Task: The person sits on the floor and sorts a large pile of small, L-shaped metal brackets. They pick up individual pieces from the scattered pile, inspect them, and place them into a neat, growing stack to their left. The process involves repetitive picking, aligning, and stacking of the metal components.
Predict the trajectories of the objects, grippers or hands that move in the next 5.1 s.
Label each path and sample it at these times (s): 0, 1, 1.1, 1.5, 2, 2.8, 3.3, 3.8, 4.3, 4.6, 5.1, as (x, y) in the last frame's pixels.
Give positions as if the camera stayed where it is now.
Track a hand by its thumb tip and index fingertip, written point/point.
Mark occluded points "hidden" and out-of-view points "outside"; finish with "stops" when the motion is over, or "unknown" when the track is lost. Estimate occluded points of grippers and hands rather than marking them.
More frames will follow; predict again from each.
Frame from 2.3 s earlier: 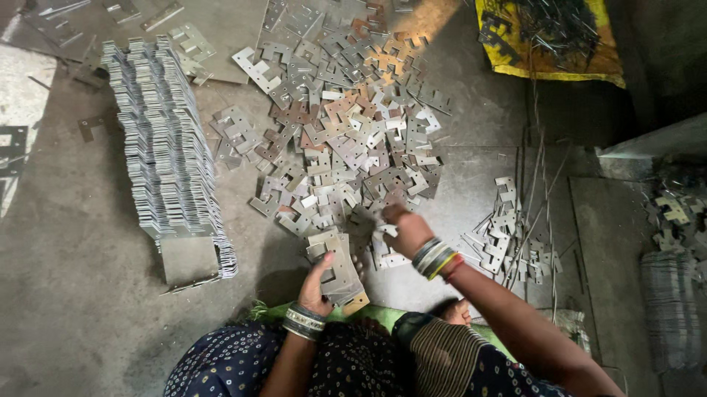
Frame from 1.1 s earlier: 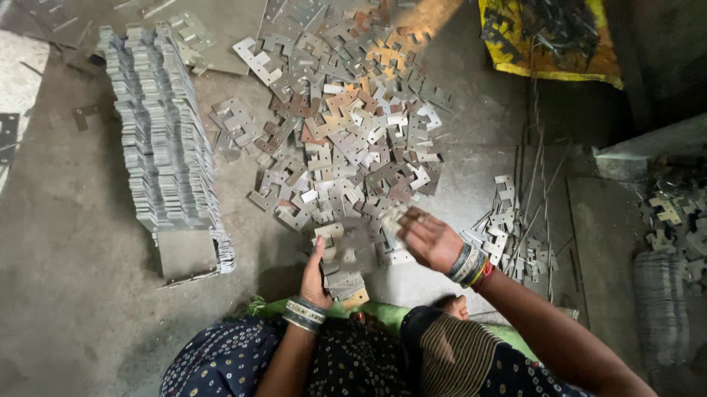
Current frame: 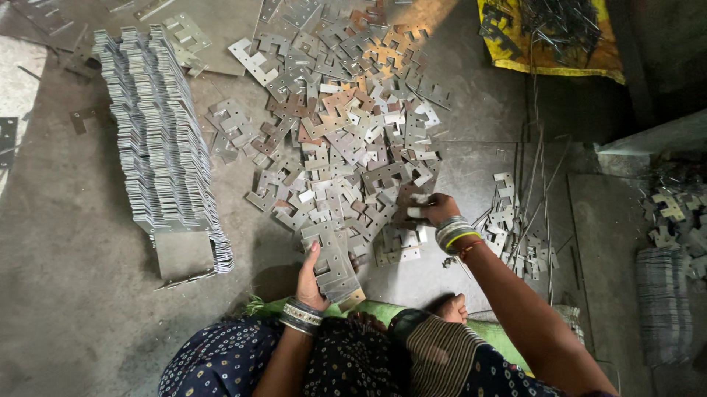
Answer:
left hand: (315, 243)/(337, 240) (311, 246)/(331, 242) (315, 245)/(334, 242) (318, 243)/(339, 242) (328, 247)/(340, 242) (318, 241)/(345, 242) (317, 243)/(340, 242) (318, 246)/(336, 241) (300, 249)/(329, 244) (299, 248)/(324, 240) (311, 244)/(335, 240)
right hand: (413, 209)/(421, 204) (394, 233)/(378, 222) (393, 218)/(385, 210) (390, 248)/(397, 234) (403, 233)/(407, 225) (423, 227)/(424, 223) (403, 260)/(393, 248) (454, 224)/(452, 218) (354, 250)/(362, 217) (388, 268)/(371, 240) (402, 270)/(406, 250)

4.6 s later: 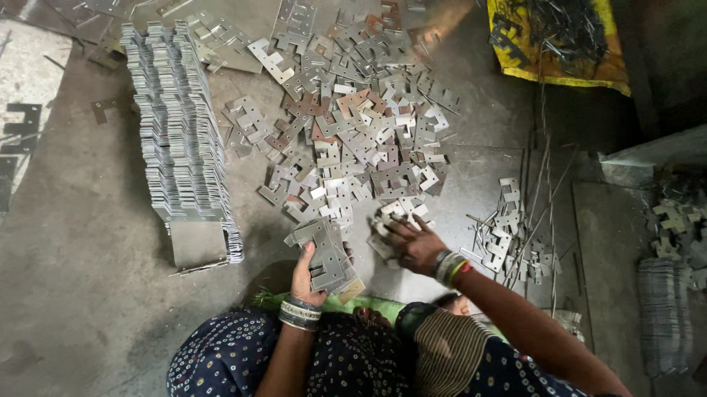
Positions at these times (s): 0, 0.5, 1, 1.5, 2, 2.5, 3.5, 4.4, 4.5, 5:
bundle of E-shaped metal plates: (328, 258) (337, 259) (347, 260) (340, 258) (343, 255) (340, 257) (341, 256) (340, 256) (342, 257) (336, 261)
gray E-shaped metal plate: hidden hidden hidden (395, 227) (387, 235) (340, 244) hidden hidden hidden hidden
dark E-shaped metal plate: hidden hidden hidden hidden hidden (398, 222) (343, 250) hidden hidden hidden
thin E-shaped metal plate: hidden hidden hidden hidden hidden hidden hidden (400, 210) (386, 226) (339, 253)
left hand: (309, 243)/(332, 236) (320, 239)/(343, 236) (331, 244)/(345, 240) (330, 244)/(343, 237) (336, 245)/(343, 237) (327, 242)/(345, 240) (320, 242)/(339, 237) (329, 243)/(344, 241) (325, 240)/(345, 242) (319, 248)/(337, 241)
right hand: (394, 265)/(378, 238) (407, 268)/(412, 248) (407, 238)/(404, 224) (404, 239)/(405, 223) (407, 239)/(405, 227) (419, 223)/(424, 207) (388, 247)/(376, 228) (410, 224)/(414, 205) (398, 244)/(404, 230) (410, 226)/(435, 211)

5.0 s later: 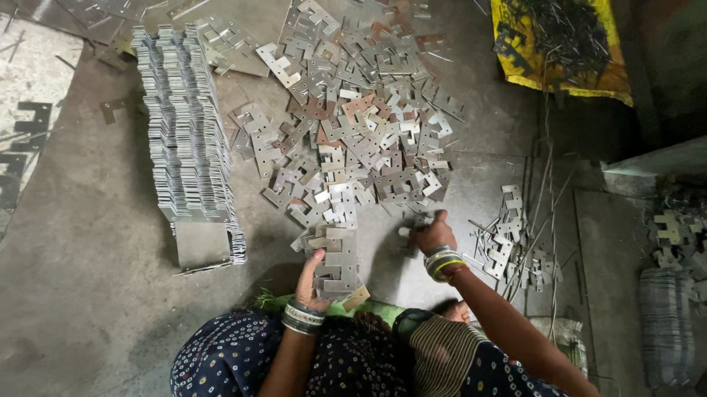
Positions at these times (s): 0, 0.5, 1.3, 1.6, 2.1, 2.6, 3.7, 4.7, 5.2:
bundle of E-shaped metal plates: (337, 265) (324, 258) (355, 254) (396, 258) (379, 265) (383, 257) (397, 251) (393, 257) (398, 264)
left hand: (319, 252)/(338, 245) (302, 250)/(320, 239) (360, 258)/(356, 234) (386, 286)/(382, 249) (359, 242)/(362, 245) (354, 228)/(361, 215) (384, 231)/(381, 213) (366, 230)/(369, 214) (376, 238)/(376, 223)
right hand: (412, 231)/(437, 217) (389, 283)/(385, 270) (384, 260)/(386, 223) (397, 278)/(406, 230) (395, 280)/(397, 238) (399, 283)/(402, 240) (408, 269)/(412, 225) (408, 280)/(414, 225) (419, 288)/(417, 242)

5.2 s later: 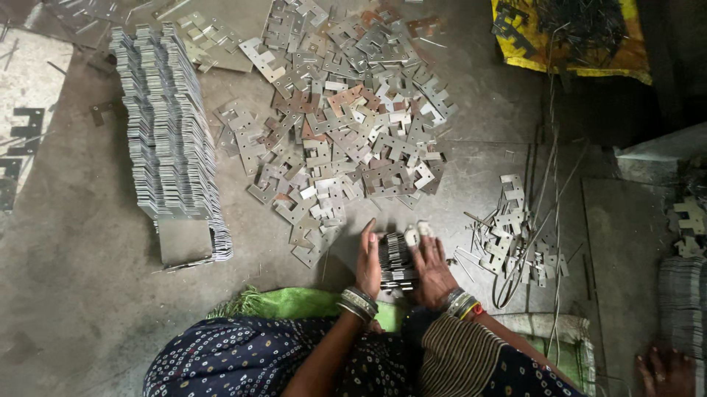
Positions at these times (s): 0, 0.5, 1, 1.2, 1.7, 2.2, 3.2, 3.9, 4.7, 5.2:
bundle of E-shaped metal plates: (395, 261) (392, 258) (396, 264) (388, 262) (370, 257) (244, 227) (194, 230) (193, 228) (204, 227) (206, 227)
left hand: (370, 235)/(372, 220) (364, 238)/(370, 220) (384, 260)/(364, 238) (377, 259)/(361, 235) (354, 261)/(352, 231) (228, 221)/(220, 193) (139, 218)/(145, 198) (135, 208)/(148, 186) (163, 206)/(159, 192) (172, 206)/(165, 194)
right hand: (419, 286)/(415, 238) (402, 284)/(415, 234) (407, 280)/(414, 234) (398, 282)/(398, 230) (377, 278)/(374, 233) (255, 263)/(263, 208) (229, 261)/(221, 198) (220, 258)/(225, 193) (236, 265)/(219, 205) (249, 270)/(233, 213)

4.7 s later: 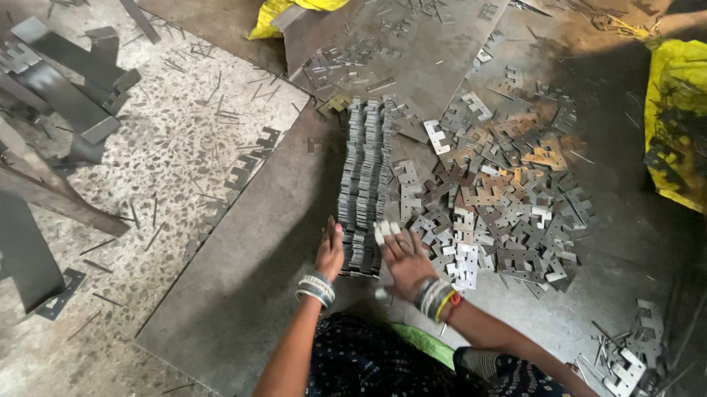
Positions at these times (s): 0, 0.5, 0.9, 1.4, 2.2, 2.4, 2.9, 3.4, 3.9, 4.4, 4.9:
left hand: (338, 227)/(330, 217) (339, 229)/(330, 219) (341, 221)/(334, 215) (338, 218)/(327, 217) (363, 220)/(330, 213) (352, 217)/(332, 209) (345, 223)/(324, 214) (340, 224)/(332, 219) (343, 231)/(327, 219) (343, 236)/(330, 222) (435, 242)/(426, 233)
right hand: (381, 288)/(383, 237) (387, 296)/(387, 247) (382, 289)/(383, 238) (388, 279)/(380, 236) (379, 285)/(392, 232) (383, 286)/(392, 237) (389, 291)/(389, 244) (383, 285)/(390, 236) (389, 275)/(386, 271) (394, 286)/(386, 272) (539, 303)/(537, 291)

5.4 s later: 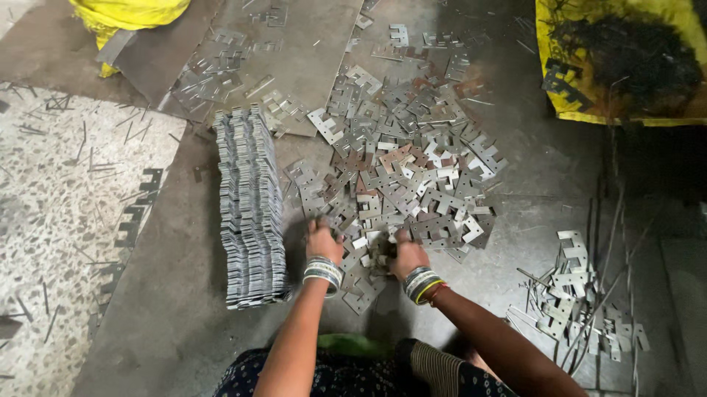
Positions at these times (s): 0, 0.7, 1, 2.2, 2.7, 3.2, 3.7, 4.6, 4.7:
small bunch of E-shaped metal plates: hidden (348, 231) (370, 249) (376, 273) (377, 277) (375, 279) (350, 279) (341, 292) (340, 290)
shiny E-shaped metal plate: hidden (395, 232) (420, 251) (405, 269) (400, 276) (406, 276) hidden hidden hidden
left hand: (341, 236)/(323, 216) (349, 243)/(341, 230) (362, 258)/(365, 250) (364, 279)/(363, 269) (375, 280)/(361, 268) (384, 298)/(361, 267) (359, 282)/(351, 268) (320, 277)/(347, 275) (318, 279)/(344, 273)
right hand: (390, 258)/(401, 236) (405, 247)/(396, 235) (430, 255)/(427, 245) (423, 273)/(414, 262) (420, 277)/(413, 267) (427, 278)/(425, 268) (452, 257)/(448, 242) (385, 264)/(363, 246) (384, 257)/(363, 242)

